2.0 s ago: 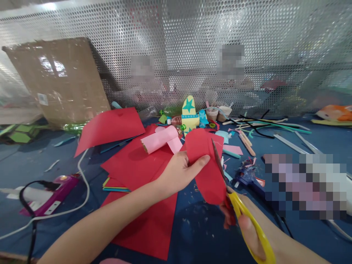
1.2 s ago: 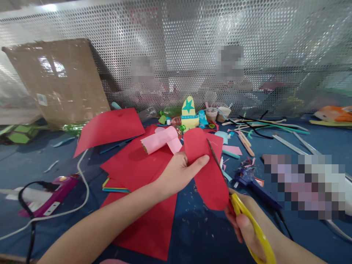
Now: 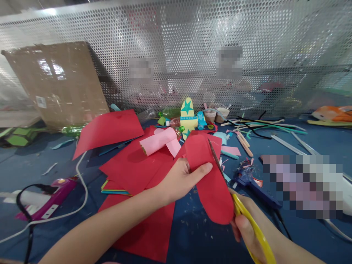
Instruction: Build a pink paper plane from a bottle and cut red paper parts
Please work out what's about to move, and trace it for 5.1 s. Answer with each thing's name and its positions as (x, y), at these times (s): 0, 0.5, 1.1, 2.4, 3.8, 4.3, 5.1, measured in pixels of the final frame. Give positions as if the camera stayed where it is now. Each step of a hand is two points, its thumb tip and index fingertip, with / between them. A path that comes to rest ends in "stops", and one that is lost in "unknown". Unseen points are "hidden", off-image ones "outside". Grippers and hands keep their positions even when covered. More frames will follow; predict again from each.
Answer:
yellow and red handled scissors: (234, 197) (234, 197) (234, 196) (240, 169) (247, 165) (239, 176) (227, 194)
rounded red paper cutout: (209, 178) (209, 178) (211, 181) (188, 151) (202, 167) (196, 149) (195, 147)
left hand: (213, 164)/(212, 173) (214, 163)/(212, 172) (217, 169)/(215, 175) (192, 144)/(190, 141) (207, 166)/(197, 175) (197, 145)/(198, 140) (194, 143)/(198, 137)
right hand: (236, 217)/(208, 196) (238, 216)/(210, 202) (238, 218)/(213, 201) (220, 169)/(227, 177) (234, 163)/(230, 171) unknown

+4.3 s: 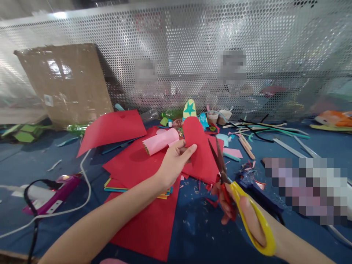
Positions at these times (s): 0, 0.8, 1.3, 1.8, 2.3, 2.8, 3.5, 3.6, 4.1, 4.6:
yellow and red handled scissors: (242, 177) (230, 194) stops
left hand: (200, 145)/(202, 141) (198, 143)/(201, 138) (197, 145)/(201, 140) (198, 146)/(199, 145) (197, 145)/(200, 143) (198, 145)/(200, 142) (199, 146)/(198, 148) (198, 146)/(199, 146) (198, 146)/(199, 145) (198, 147)/(200, 142)

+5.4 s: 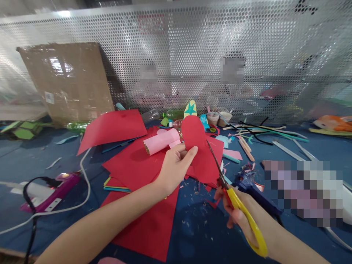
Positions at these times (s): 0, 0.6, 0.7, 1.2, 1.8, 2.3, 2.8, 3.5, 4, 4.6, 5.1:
rounded red paper cutout: (200, 150) (205, 154) (205, 155) (206, 157) (208, 160) (206, 161) (206, 162) (206, 163) (206, 162) (210, 170) (212, 172)
left hand: (201, 148)/(202, 150) (204, 153)/(207, 152) (203, 153)/(206, 154) (205, 154)/(207, 156) (207, 156)/(204, 166) (204, 153)/(201, 167) (204, 153)/(199, 169) (205, 154)/(198, 172) (204, 154)/(198, 172) (209, 159)/(201, 177) (210, 161)/(200, 180)

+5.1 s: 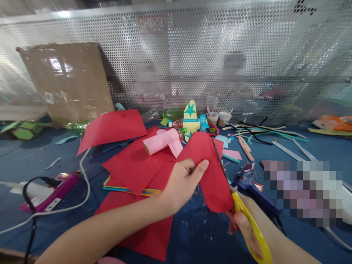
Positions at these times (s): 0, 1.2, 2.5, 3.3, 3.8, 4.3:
yellow and red handled scissors: (234, 196) (234, 193) (234, 190) (235, 188) (231, 180) hidden
rounded red paper cutout: (211, 172) (213, 176) (213, 176) (214, 177) (209, 169) (204, 162)
left hand: (209, 161)/(200, 180) (210, 164)/(195, 181) (212, 164)/(191, 178) (212, 168)/(193, 180) unknown
right hand: (238, 216)/(208, 196) (235, 211)/(216, 202) (229, 205)/(219, 198) (231, 193)/(233, 211) (212, 187)/(222, 190) unknown

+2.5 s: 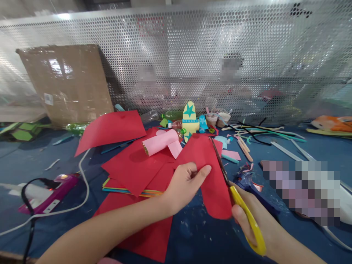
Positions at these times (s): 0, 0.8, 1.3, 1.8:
yellow and red handled scissors: (233, 191) (234, 188) (230, 180) hidden
rounded red paper cutout: (212, 176) (213, 177) (208, 169) (203, 163)
right hand: (227, 205)/(218, 199) (229, 193)/(232, 211) (211, 187)/(221, 191) unknown

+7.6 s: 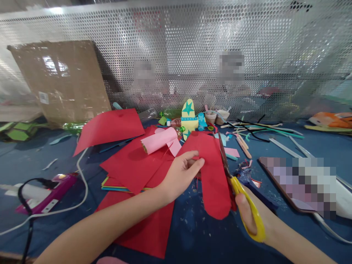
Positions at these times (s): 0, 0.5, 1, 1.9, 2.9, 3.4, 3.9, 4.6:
yellow and red handled scissors: hidden (235, 183) (235, 184) (229, 180) (246, 162) (238, 165) (269, 149) (214, 147)
rounded red paper cutout: (212, 175) (214, 177) (215, 178) (207, 163) (196, 163) (199, 187) (211, 215) (206, 221)
left hand: (207, 160)/(203, 155) (207, 162)/(205, 157) (207, 162)/(205, 156) (202, 153)/(200, 157) (196, 167)/(195, 157) (208, 180)/(207, 182) (217, 209)/(218, 207) (216, 222)/(215, 205)

